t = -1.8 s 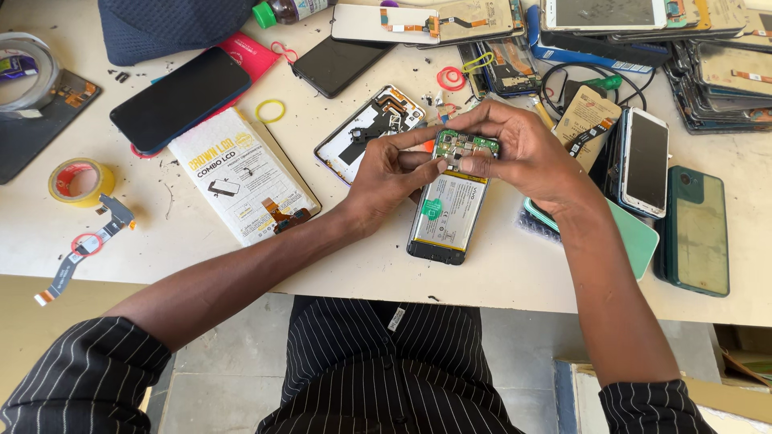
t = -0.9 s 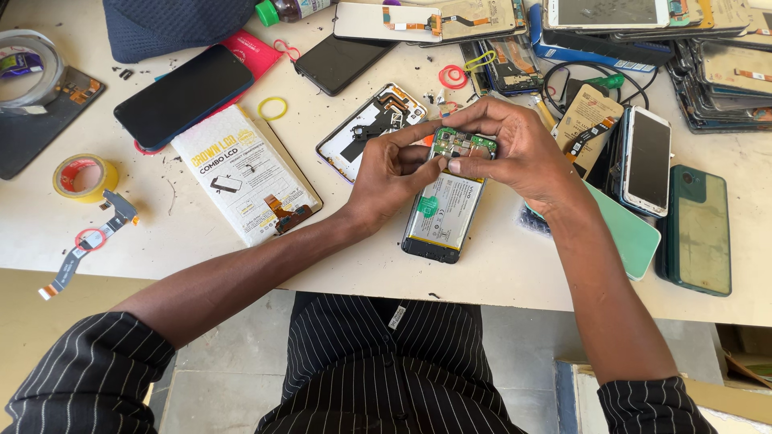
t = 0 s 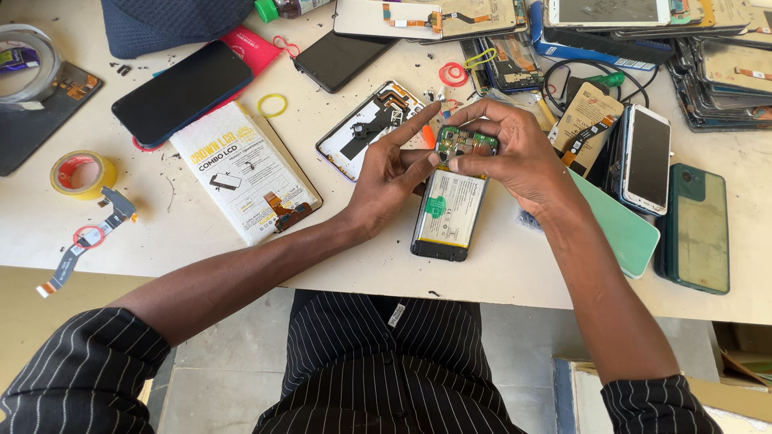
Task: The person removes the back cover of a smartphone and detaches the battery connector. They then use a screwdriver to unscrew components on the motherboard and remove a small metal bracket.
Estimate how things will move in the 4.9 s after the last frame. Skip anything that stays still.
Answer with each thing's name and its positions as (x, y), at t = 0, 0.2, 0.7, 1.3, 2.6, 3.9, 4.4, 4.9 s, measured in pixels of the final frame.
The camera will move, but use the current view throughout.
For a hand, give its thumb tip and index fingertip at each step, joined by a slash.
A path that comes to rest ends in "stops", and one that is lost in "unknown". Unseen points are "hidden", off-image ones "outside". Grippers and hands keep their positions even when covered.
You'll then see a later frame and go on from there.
opened smartphone with exposed battery: (454, 195) (454, 194) (455, 197) (455, 195) (453, 190) (451, 198) (434, 184) (435, 184)
left hand: (438, 162)/(433, 105) (439, 160)/(432, 103) (440, 164)/(433, 100) (440, 162)/(435, 100) (435, 157)/(446, 114) (437, 163)/(447, 123) (430, 153)/(426, 112) (433, 152)/(430, 110)
right hand: (451, 171)/(449, 127) (454, 168)/(450, 126) (452, 172)/(444, 138) (462, 161)/(443, 124) (454, 162)/(462, 123) (453, 168)/(446, 129) (468, 149)/(449, 117) (466, 161)/(453, 119)

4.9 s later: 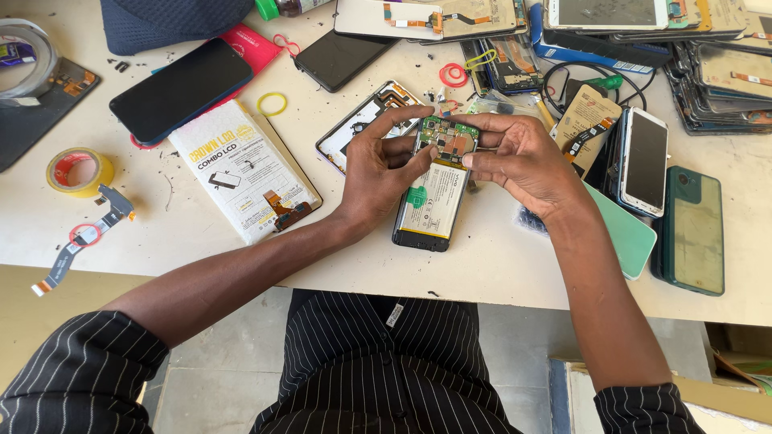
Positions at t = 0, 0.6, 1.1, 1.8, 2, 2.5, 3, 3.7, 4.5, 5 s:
opened smartphone with exposed battery: (435, 186) (444, 189) (443, 186) (430, 149) (434, 155) (441, 171) (443, 179) (433, 191) stops
left hand: (434, 154)/(431, 111) (439, 159)/(439, 115) (441, 157)/(438, 107) (422, 131)/(399, 78) (423, 138)/(400, 87) (441, 159)/(429, 93) (444, 164)/(434, 98) (437, 157)/(431, 115) (437, 158)/(434, 111) (440, 159)/(436, 109)
right hand: (467, 163)/(454, 121) (472, 169)/(457, 122) (469, 165)/(453, 114) (445, 207)/(462, 77) (445, 202)/(453, 73) (462, 144)/(455, 102) (458, 153)/(460, 115) (463, 155)/(457, 133) (463, 168)/(454, 133) (463, 172)/(454, 133)

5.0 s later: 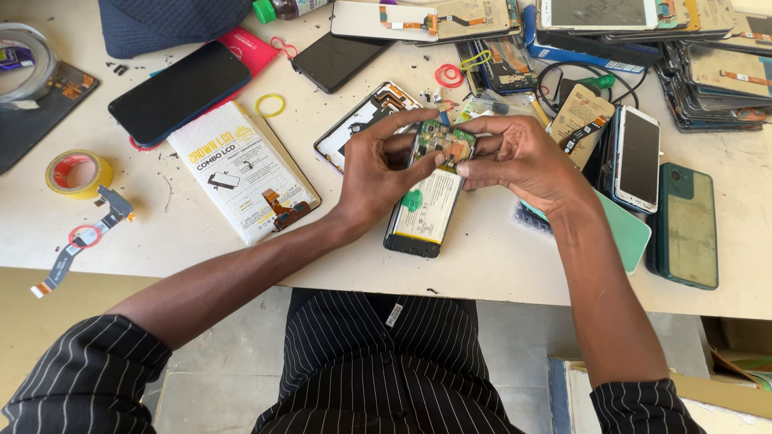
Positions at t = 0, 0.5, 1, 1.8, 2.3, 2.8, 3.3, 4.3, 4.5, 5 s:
opened smartphone with exposed battery: (429, 189) (431, 189) (432, 185) (440, 172) (438, 193) (427, 207) (425, 210) (411, 191) stops
black plastic motherboard cover: hidden hidden hidden (368, 130) (368, 130) (368, 130) (365, 133) (436, 143) (439, 150) (428, 139)
left hand: (440, 158)/(436, 110) (440, 161)/(438, 109) (441, 153)/(433, 102) (458, 164)/(428, 87) (447, 201)/(446, 132) (443, 195)/(452, 155) (443, 190)/(452, 152) (423, 134)/(421, 148) (424, 134)/(420, 145) (385, 108)/(441, 122)
right hand: (463, 172)/(453, 133) (466, 170)/(456, 132) (467, 164)/(454, 122) (477, 143)/(467, 102) (487, 146)/(485, 117) (382, 128)/(364, 109) (389, 144)/(383, 125) (456, 154)/(451, 138) (452, 167)/(455, 143) (453, 149)/(450, 140)

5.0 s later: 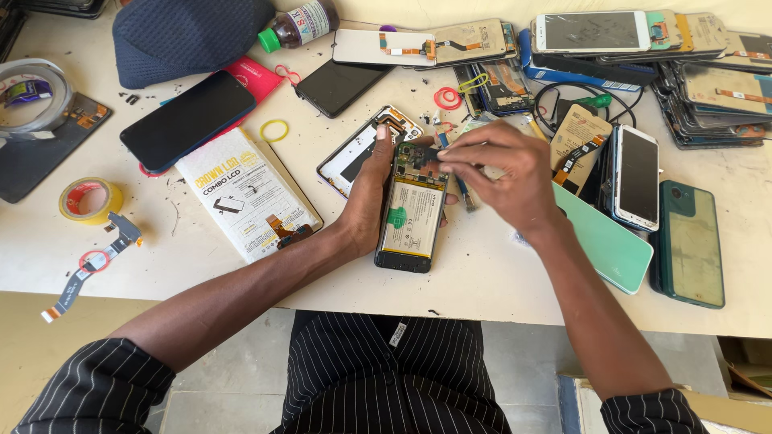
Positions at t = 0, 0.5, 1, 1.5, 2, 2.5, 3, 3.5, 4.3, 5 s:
opened smartphone with exposed battery: (411, 209) (414, 209) (414, 210) (411, 210) (414, 216) (422, 217) (419, 216) (419, 226) (422, 233) (413, 253)
black plastic motherboard cover: (422, 157) (422, 157) (422, 160) (424, 157) (431, 163) (434, 162) (433, 161) (436, 175) (445, 181) (433, 200)
left hand: (380, 128)/(435, 139) (396, 135)/(440, 145) (405, 142)/(426, 163) (414, 148)/(419, 171) (422, 150)/(415, 182) (406, 162)/(405, 154) (418, 167)/(429, 169) (420, 160)/(435, 175) (435, 168)/(441, 182) (439, 182)/(445, 195)
right hand: (447, 165)/(444, 157) (441, 168)/(437, 158) (451, 166)/(428, 150) (460, 148)/(449, 140) (452, 168)/(453, 173) (459, 164)/(464, 171) (458, 166)/(456, 167) (437, 176)/(441, 171) (460, 189)/(450, 173) (393, 147)/(383, 138)

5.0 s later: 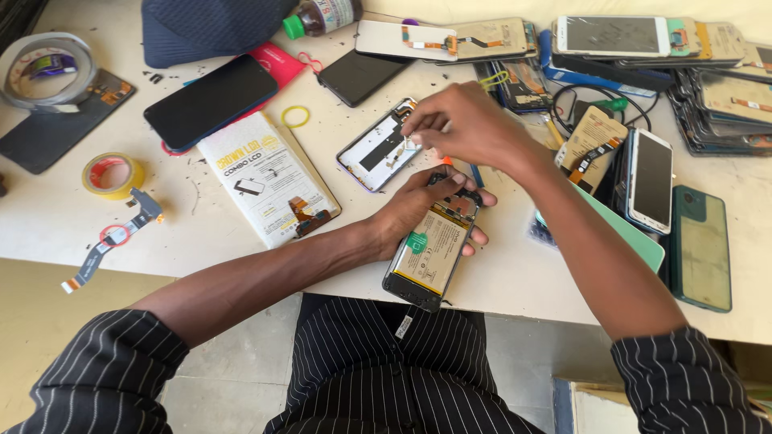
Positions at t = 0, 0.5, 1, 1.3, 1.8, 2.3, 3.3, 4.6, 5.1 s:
opened smartphone with exposed battery: (432, 245) (431, 245) (431, 237) (427, 223) stops
black plastic motherboard cover: (456, 193) (452, 193) (451, 185) (442, 172) (433, 169) stops
orange-handled screwdriver: (446, 160) (446, 160) (446, 160) (446, 160) (446, 160) (446, 160) (446, 160) (492, 144) (485, 145)
left hand: (461, 176)/(466, 189) (449, 161)/(459, 186) (438, 157)/(461, 181) (429, 144)/(454, 169) (423, 139)/(455, 159) (422, 135)/(455, 157) (453, 172)/(451, 166) (456, 174)/(447, 161) (454, 177)/(447, 161)
right hand: (417, 139)/(408, 130) (399, 145)/(401, 137) (405, 137)/(411, 132) (444, 123)/(451, 120) (443, 176)/(447, 164) (440, 177)/(443, 162) (509, 130)/(505, 112) (500, 146)/(495, 137) (499, 149)/(491, 140)

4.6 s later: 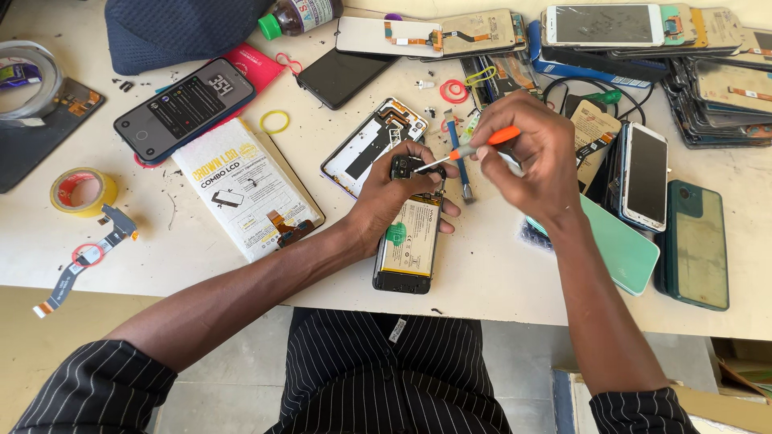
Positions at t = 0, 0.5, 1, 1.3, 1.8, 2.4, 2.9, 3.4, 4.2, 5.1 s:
orange-handled screwdriver: (475, 146) (468, 147) (464, 151) (460, 151) (458, 154) (459, 151) (456, 150) (467, 153) (461, 152) (462, 159)
left hand: (439, 179)/(429, 165) (437, 182)/(430, 164) (433, 183)/(430, 164) (431, 184)/(427, 164) (431, 182)/(426, 166) (432, 183)/(428, 164) (431, 182)/(425, 162) (431, 187)/(429, 168) (439, 201)/(429, 170) (435, 198)/(426, 170)
right hand: (484, 148)/(478, 139) (483, 151)/(474, 142) (468, 154)/(464, 144) (464, 158)/(446, 142) (463, 160)/(451, 149) (450, 154)/(442, 132) (455, 159)/(437, 125) (445, 150)/(440, 118) (445, 155)/(437, 105) (438, 155)/(435, 124)

